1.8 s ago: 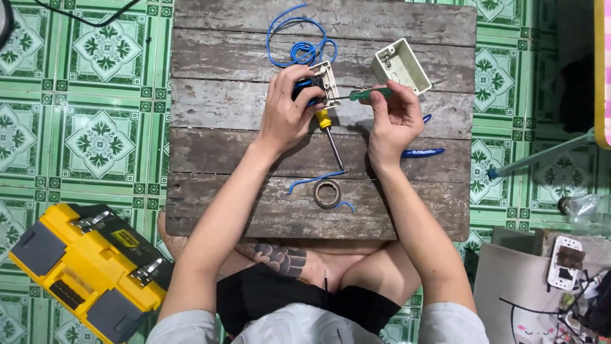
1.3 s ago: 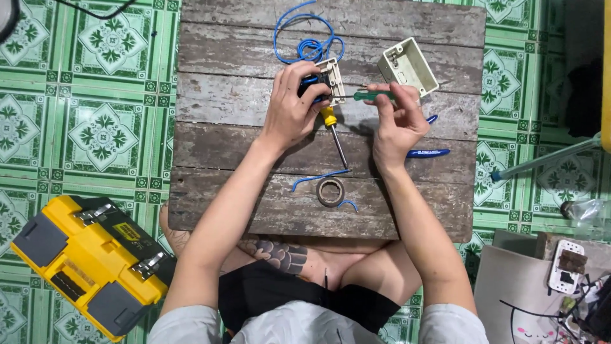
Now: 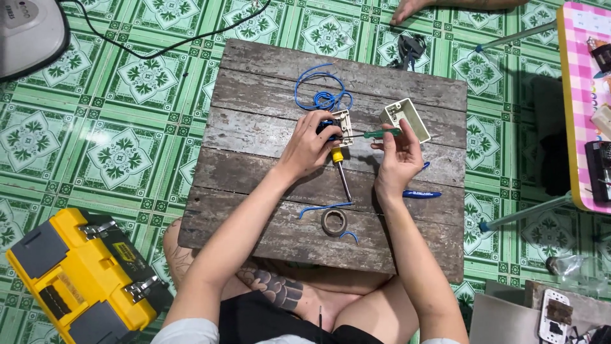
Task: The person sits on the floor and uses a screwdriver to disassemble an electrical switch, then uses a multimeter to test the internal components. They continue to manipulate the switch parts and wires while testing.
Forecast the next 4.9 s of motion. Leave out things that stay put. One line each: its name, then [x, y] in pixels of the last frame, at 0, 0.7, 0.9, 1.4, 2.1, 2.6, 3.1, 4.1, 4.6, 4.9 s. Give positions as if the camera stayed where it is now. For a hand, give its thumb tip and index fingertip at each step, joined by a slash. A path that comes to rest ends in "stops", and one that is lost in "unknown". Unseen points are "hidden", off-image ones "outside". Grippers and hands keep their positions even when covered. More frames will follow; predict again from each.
left hand: [340, 141]/[339, 131] [344, 139]/[330, 134] [344, 142]/[328, 139] stops

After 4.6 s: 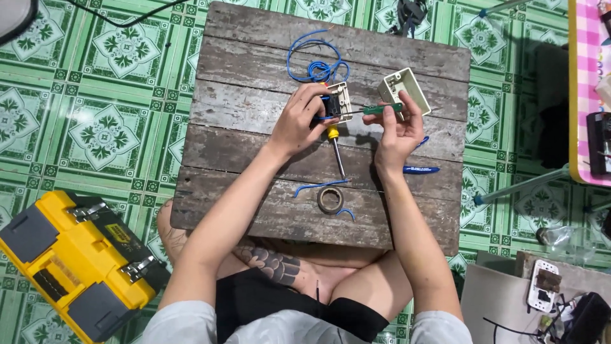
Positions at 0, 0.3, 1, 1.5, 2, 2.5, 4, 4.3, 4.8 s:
white switch plate with blue wires: [334, 103] [333, 103] [333, 103] [332, 104] [333, 104] [334, 106] [336, 115] [333, 116] [331, 112]
left hand: [339, 116]/[321, 114] [339, 115]/[320, 114] [334, 114]/[319, 114] [335, 116]/[318, 116] [337, 117]/[320, 117] [338, 118]/[320, 119] [338, 128]/[330, 126] [334, 125]/[338, 111] [331, 121]/[338, 110]
right hand: [391, 109]/[402, 94] [385, 110]/[398, 94] [382, 108]/[397, 95] [382, 109]/[397, 93] [385, 110]/[403, 92] [383, 112]/[398, 95] [381, 123]/[406, 108] [377, 125]/[398, 112] [375, 121]/[394, 107]

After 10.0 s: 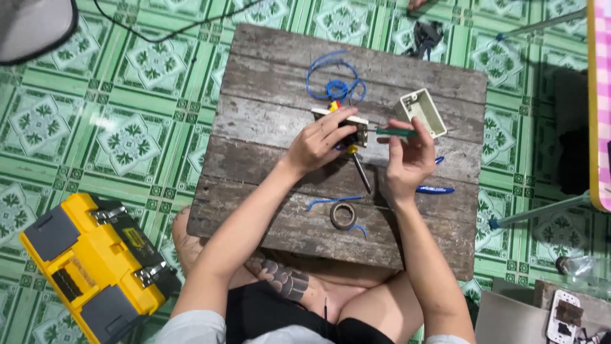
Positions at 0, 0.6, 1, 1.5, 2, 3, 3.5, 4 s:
white switch plate with blue wires: [347, 129] [348, 127] [351, 130] [348, 135] [349, 137] [326, 135] [310, 165] [310, 162]
green-handled screwdriver: [388, 131] [403, 132] [396, 142] [364, 150] [373, 148] [390, 146] [360, 155] [465, 135]
yellow and red screwdriver: [351, 149] [351, 149] [351, 149] [351, 149] [351, 149] [351, 149] [355, 148] [459, 124]
left hand: [357, 138]/[358, 124] [356, 141]/[356, 124] [358, 143]/[357, 122] [353, 140]/[361, 120] [353, 147]/[354, 121] [328, 146]/[328, 115] [313, 175]/[311, 151] [302, 161]/[307, 148]
right hand: [394, 136]/[416, 116] [415, 132]/[441, 112] [377, 147]/[383, 124] [355, 152]/[352, 132] [358, 150]/[361, 124] [375, 156]/[386, 128] [355, 159]/[363, 149] [458, 134]/[468, 126]

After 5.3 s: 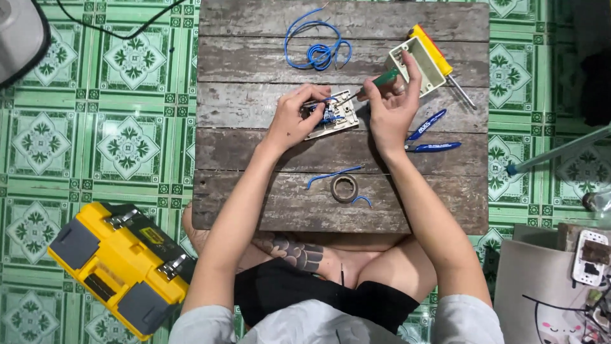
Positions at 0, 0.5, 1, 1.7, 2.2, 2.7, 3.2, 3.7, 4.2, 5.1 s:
white switch plate with blue wires: [331, 115] [332, 113] [332, 114] [341, 108] [341, 106] [340, 108] [344, 110] stops
green-handled screwdriver: [376, 83] [375, 82] [381, 86] [378, 97] [373, 96] [371, 97] [372, 97] [373, 97] [377, 94] [380, 97]
left hand: [322, 108]/[323, 104] [326, 105]/[330, 100] [334, 135]/[335, 96] [339, 115]/[337, 92] [340, 114]/[339, 92] [334, 115]/[336, 94] [335, 118]/[339, 98] [340, 117]/[341, 98] [339, 118]/[340, 96] [342, 114]/[339, 93]
right hand: [366, 85]/[402, 53] [365, 84]/[391, 58] [375, 82]/[403, 59] [365, 96]/[391, 83] [361, 98]/[384, 84] [368, 99]/[387, 80] [377, 98]/[388, 83] [384, 95]/[397, 79] [386, 90]/[401, 78] [377, 94]/[401, 80]

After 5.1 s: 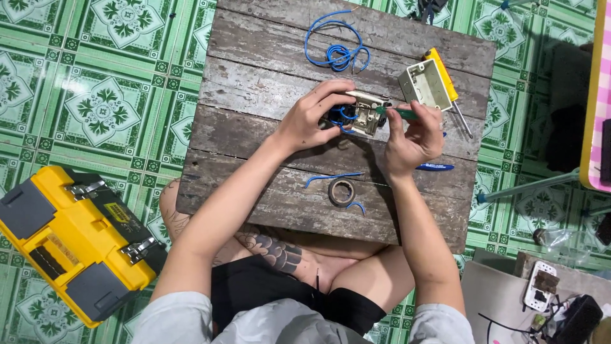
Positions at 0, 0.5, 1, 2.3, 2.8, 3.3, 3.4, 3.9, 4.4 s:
green-handled screwdriver: [393, 112] [397, 110] [395, 104] [389, 102] stops
right hand: [391, 109]/[417, 101] [397, 105]/[421, 98] [397, 100]/[418, 86] [401, 104]/[423, 89] [404, 98]/[425, 78] [397, 102]/[421, 86] [400, 104]/[425, 82] [397, 106]/[420, 84] [402, 101]/[421, 82]

